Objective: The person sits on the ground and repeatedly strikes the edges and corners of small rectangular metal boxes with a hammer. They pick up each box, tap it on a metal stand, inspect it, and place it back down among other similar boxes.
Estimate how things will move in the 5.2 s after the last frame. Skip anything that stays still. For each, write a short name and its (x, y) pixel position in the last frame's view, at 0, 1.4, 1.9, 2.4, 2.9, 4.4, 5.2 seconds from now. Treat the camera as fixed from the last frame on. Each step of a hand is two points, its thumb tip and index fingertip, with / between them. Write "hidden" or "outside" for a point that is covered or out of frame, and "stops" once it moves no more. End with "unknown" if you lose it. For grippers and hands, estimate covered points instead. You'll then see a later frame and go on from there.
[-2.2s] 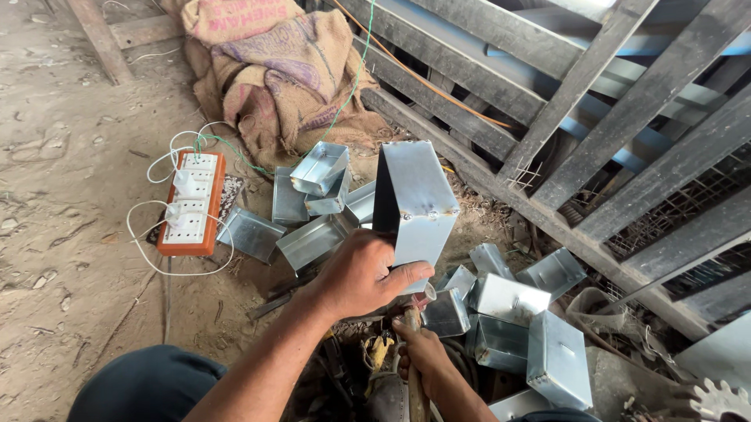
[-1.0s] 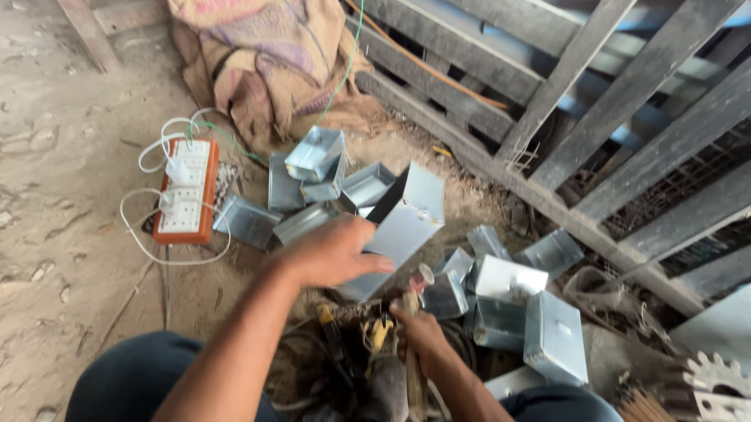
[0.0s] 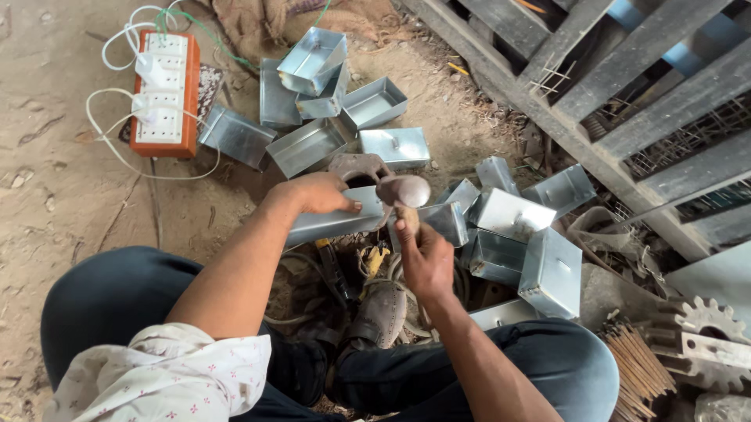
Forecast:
rectangular sheet-metal box: (337, 218) (343, 217) (341, 218) (335, 214) (370, 106) (390, 116) (388, 114)
wooden-handled hammer: (406, 216) (409, 203) (421, 196) (410, 196) (409, 215) (403, 220) (404, 221)
left hand: (360, 210)/(351, 199) (366, 206)/(352, 198) (365, 208)/(349, 194) (364, 202)/(348, 196) (338, 78)/(342, 81) (332, 80)/(342, 76) (329, 79)/(340, 83)
right hand: (400, 222)/(402, 244) (403, 210)/(400, 238) (413, 204)/(409, 230) (404, 205)/(408, 235) (398, 230)/(410, 247) (391, 239)/(412, 244) (392, 240)/(413, 244)

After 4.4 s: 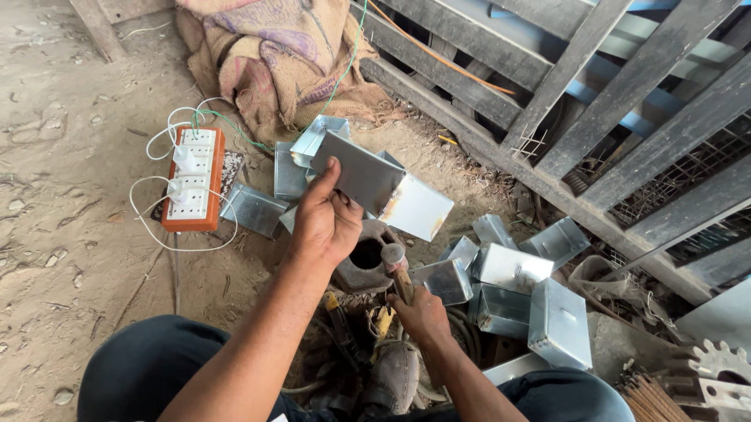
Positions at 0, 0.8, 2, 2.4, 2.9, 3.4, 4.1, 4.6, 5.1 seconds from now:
rectangular sheet-metal box: (378, 188) (377, 186) (345, 230) (346, 230) (346, 231) (345, 235) (354, 221) (358, 236) (349, 243)
wooden-handled hammer: (400, 278) (402, 278) (404, 270) (406, 263) (415, 255) (413, 253) (426, 254) (432, 248) (448, 252)
left hand: (330, 163)/(338, 160) (328, 163)/(337, 164) (350, 231)/(345, 226) (352, 231)/(350, 226) (352, 232)/(350, 228) (352, 236)/(349, 230) (352, 267)/(364, 247) (362, 230)/(366, 222) (366, 234)/(366, 240)
right hand: (389, 296)/(410, 300) (390, 297)/(412, 301) (394, 274)/(407, 290) (397, 269)/(408, 284) (402, 259)/(413, 284) (402, 256)/(415, 278) (415, 258)/(419, 287) (421, 251)/(420, 273) (442, 257)/(432, 276)

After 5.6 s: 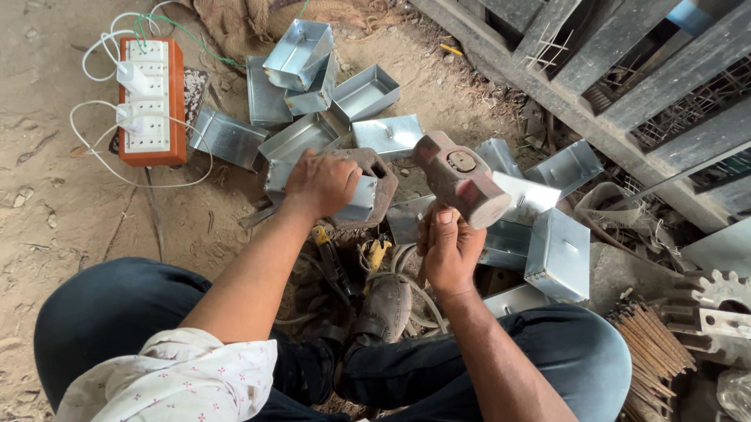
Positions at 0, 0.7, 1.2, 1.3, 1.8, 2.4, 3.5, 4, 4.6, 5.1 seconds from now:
rectangular sheet-metal box: (326, 191) (323, 190) (327, 190) (328, 191) (347, 168) (352, 165) (328, 142) (334, 141) (344, 139) (352, 165)
wooden-handled hammer: (452, 199) (398, 200) (413, 198) (413, 220) (375, 271) (358, 271) (366, 268) (367, 259) (424, 236) (432, 203)
left hand: (356, 169)/(348, 182) (360, 171)/(343, 189) (362, 174)/(347, 191) (361, 173)/(348, 190) (360, 139)/(348, 153) (362, 115)/(344, 140) (323, 89)/(313, 122) (325, 88)/(314, 120) (280, 114)/(295, 123) (306, 160)/(333, 166)
right hand: (443, 210)/(430, 221) (393, 204)/(401, 234) (407, 207)/(403, 234) (407, 220)/(397, 244) (376, 253)/(363, 277) (350, 260)/(347, 289) (358, 270)/(356, 288) (364, 249)/(359, 267) (423, 221)/(411, 235) (439, 192)/(420, 207)

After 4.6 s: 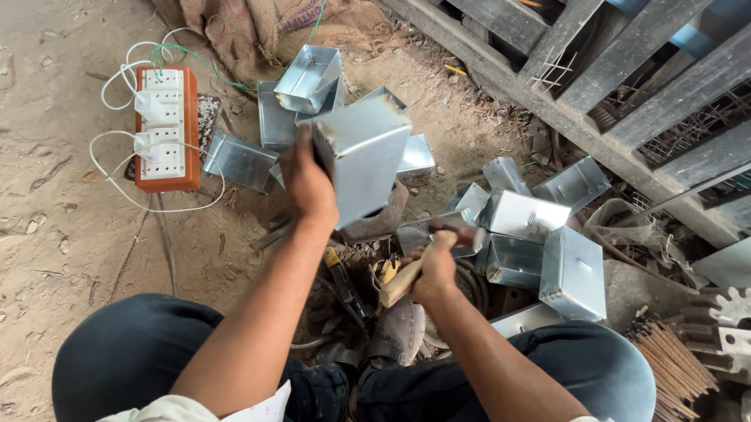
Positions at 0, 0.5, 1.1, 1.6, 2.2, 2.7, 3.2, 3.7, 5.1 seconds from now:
rectangular sheet-metal box: (359, 155) (365, 179) (381, 183) (387, 185) (390, 193) (389, 196) (380, 203) (355, 147) (346, 191)
wooden-handled hammer: (437, 249) (447, 216) (413, 205) (429, 204) (417, 190) (402, 180) (389, 186) (489, 185) (483, 191)
left hand: (297, 131)/(311, 139) (320, 175)/(346, 180) (333, 179)/(361, 192) (341, 180)/(368, 190) (343, 182)/(371, 197) (343, 183)/(371, 199) (343, 188)/(372, 201) (293, 143)/(333, 141) (332, 177)/(320, 183)
right hand: (435, 233)/(424, 247) (454, 205)/(434, 220) (410, 226)/(405, 209) (415, 221)/(411, 214) (403, 210)/(403, 202) (392, 202)/(396, 215) (385, 207)/(388, 227) (476, 193)/(465, 210) (468, 196)/(454, 212)

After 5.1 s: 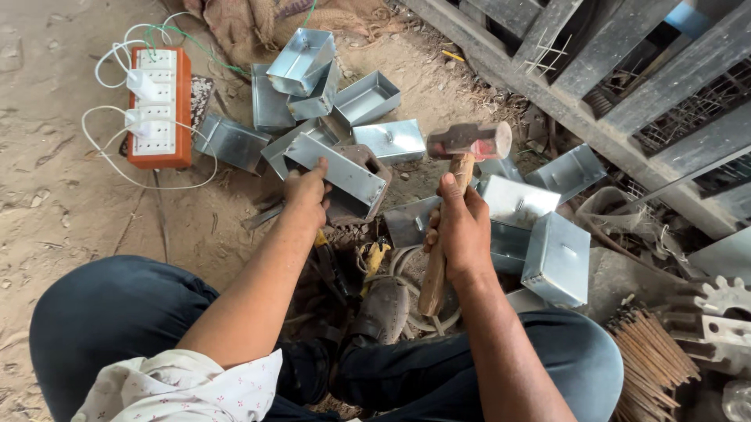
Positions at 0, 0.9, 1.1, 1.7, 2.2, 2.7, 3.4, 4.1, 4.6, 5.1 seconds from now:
rectangular sheet-metal box: (336, 173) (334, 179) (334, 178) (335, 179) (340, 180) (364, 150) (381, 192) (383, 179) (390, 169) (387, 168)
wooden-handled hammer: (462, 170) (401, 204) (404, 196) (409, 186) (423, 183) (459, 175) (383, 193) (375, 172) (380, 156) (379, 151)
left hand: (321, 159)/(311, 166) (360, 158)/(349, 164) (358, 157)/(348, 163) (359, 159)/(349, 163) (361, 207)/(364, 160) (341, 154)/(324, 131) (362, 183)/(352, 171) (369, 183)/(356, 170) (372, 186)/(358, 170) (372, 189)/(358, 172)
right hand: (446, 174)/(435, 191) (394, 212)/(403, 222) (396, 206)/(406, 223) (401, 196)/(407, 216) (416, 190)/(411, 214) (437, 191)/(435, 191) (373, 204)/(376, 215) (371, 186)/(380, 209) (366, 172)/(381, 199) (369, 165)/(387, 193)

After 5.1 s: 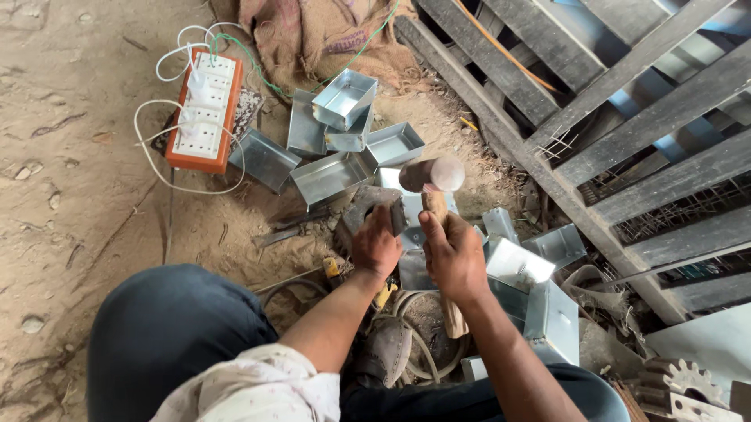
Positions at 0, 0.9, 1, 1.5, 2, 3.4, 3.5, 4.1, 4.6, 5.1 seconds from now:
rectangular sheet-metal box: (415, 213) (408, 208) (403, 205) (392, 197) (350, 166) (339, 185) (344, 212) (393, 245) (380, 228) (388, 226)
wooden-handled hammer: (433, 200) (420, 263) (416, 257) (409, 250) (404, 266) hidden hidden (223, 249) stops
left hand: (396, 229)/(388, 211) (399, 185)/(418, 166) (399, 191)/(422, 170) (397, 195)/(430, 173) (329, 126)/(365, 111) (338, 158)/(358, 153) (374, 183)/(370, 187) (405, 199)/(427, 191) (365, 244)/(343, 248) (369, 233)/(352, 236)
right hand: (423, 211)/(430, 239) (404, 293)/(413, 279) (401, 287)/(410, 269) (395, 290)/(404, 268) (409, 318)/(413, 314) (466, 255)/(458, 249) (451, 257)/(451, 243) (405, 272)/(397, 268) (397, 262)/(382, 260) (401, 264)/(390, 251)

